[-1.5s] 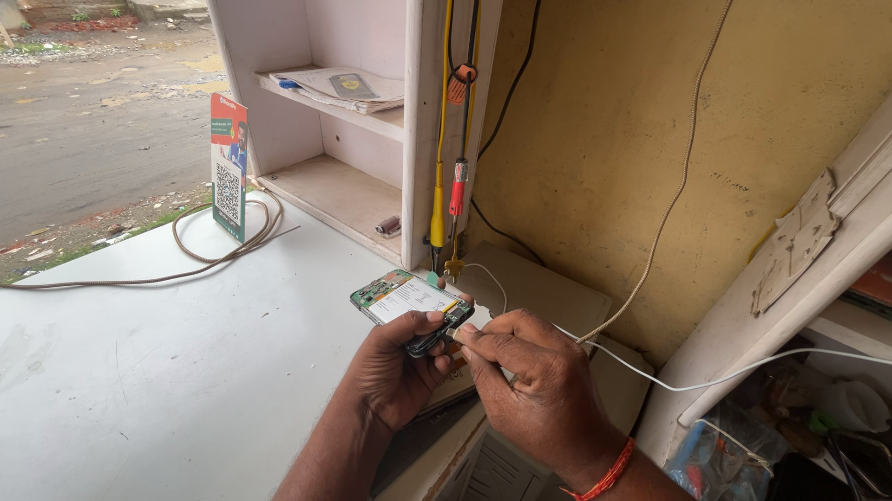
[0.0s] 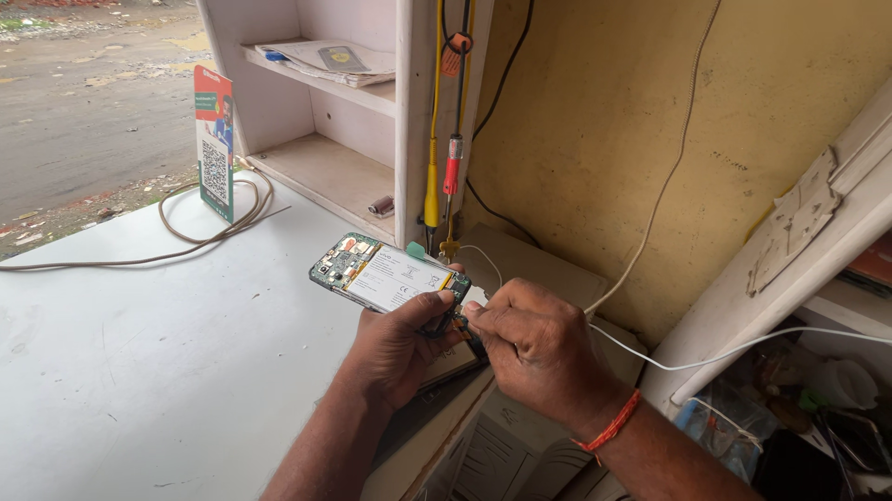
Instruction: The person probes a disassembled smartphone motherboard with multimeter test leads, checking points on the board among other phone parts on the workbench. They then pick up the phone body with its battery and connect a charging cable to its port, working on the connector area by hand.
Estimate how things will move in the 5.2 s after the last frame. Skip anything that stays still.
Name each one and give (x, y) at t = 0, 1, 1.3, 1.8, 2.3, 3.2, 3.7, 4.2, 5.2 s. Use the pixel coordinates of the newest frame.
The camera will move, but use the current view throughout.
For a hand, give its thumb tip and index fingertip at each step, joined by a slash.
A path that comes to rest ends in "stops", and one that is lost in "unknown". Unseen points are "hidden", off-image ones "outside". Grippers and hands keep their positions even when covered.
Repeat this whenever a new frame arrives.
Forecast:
opened smartphone with exposed battery: (389, 278) (376, 281) (375, 282) (382, 281) (392, 276) (392, 271) (394, 272) (413, 273) (406, 281)
beige charging cable: (661, 192) (662, 241) (640, 231) (644, 212) (639, 189) (662, 194) (663, 190) (659, 170) (660, 181)
left hand: (443, 297)/(443, 269) (436, 296)/(445, 271) (436, 296)/(444, 272) (445, 302)/(452, 276) (456, 303)/(436, 264) (458, 297)/(443, 274) (460, 300)/(444, 274) (475, 311)/(461, 281) (483, 312)/(467, 280)
right hand: (472, 321)/(471, 321) (462, 322)/(466, 319) (462, 322)/(465, 320) (466, 331)/(471, 326) (489, 326)/(487, 319) (485, 314)/(489, 312) (489, 320)/(490, 316) (504, 334)/(506, 330) (405, 247)/(405, 225)

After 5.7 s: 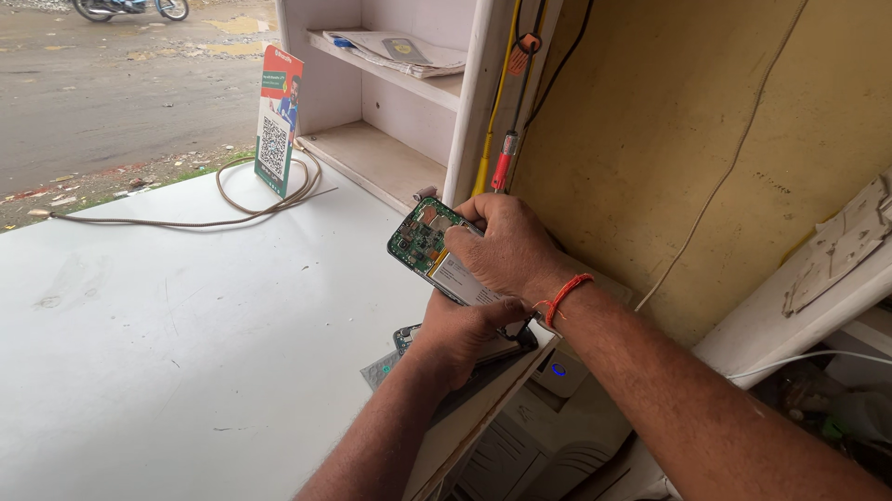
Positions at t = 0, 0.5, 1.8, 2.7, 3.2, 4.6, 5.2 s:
opened smartphone with exposed battery: (449, 267) (459, 270) (467, 257) stops
beige charging cable: (715, 192) (715, 192) (715, 192) (715, 192) (715, 192) (715, 192) (714, 226)
left hand: (527, 311)/(511, 272) (529, 318)/(521, 283) (523, 308)/(508, 271) (514, 302)/(493, 264) (513, 301)/(492, 260) (515, 304)/(493, 262) (517, 302)/(499, 265)
right hand: (454, 235)/(455, 232) (453, 241)/(451, 234) (640, 322)/(639, 309) (651, 469)/(660, 460) (650, 470)/(664, 465) (649, 468)/(665, 461) (543, 324)/(549, 309)

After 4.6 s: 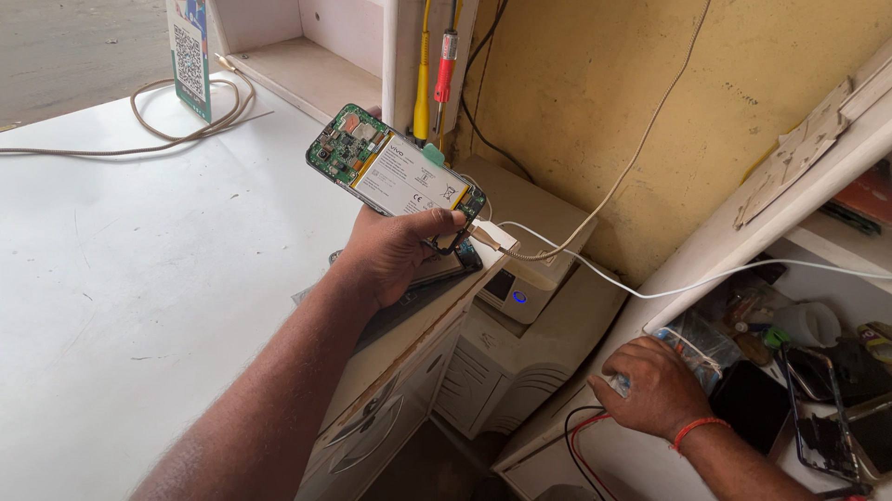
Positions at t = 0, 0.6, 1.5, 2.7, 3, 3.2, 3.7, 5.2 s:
beige charging cable: (643, 143) (656, 122) (647, 118) (537, 86) (598, 95) (588, 80) (605, 85) (599, 104)
left hand: (454, 220)/(436, 181) (456, 218)/(441, 183) (453, 219)/(440, 185) (425, 204)/(432, 189) (421, 203)/(431, 190) (425, 207)/(433, 191) (444, 214)/(437, 186) (429, 213)/(423, 192)
right hand: (595, 380)/(611, 373) (477, 237)/(482, 220) (483, 243)/(487, 228) (471, 225)/(457, 241) (464, 218)/(452, 239) (465, 219)/(454, 244) (480, 221)/(475, 238) (465, 227)/(447, 249)

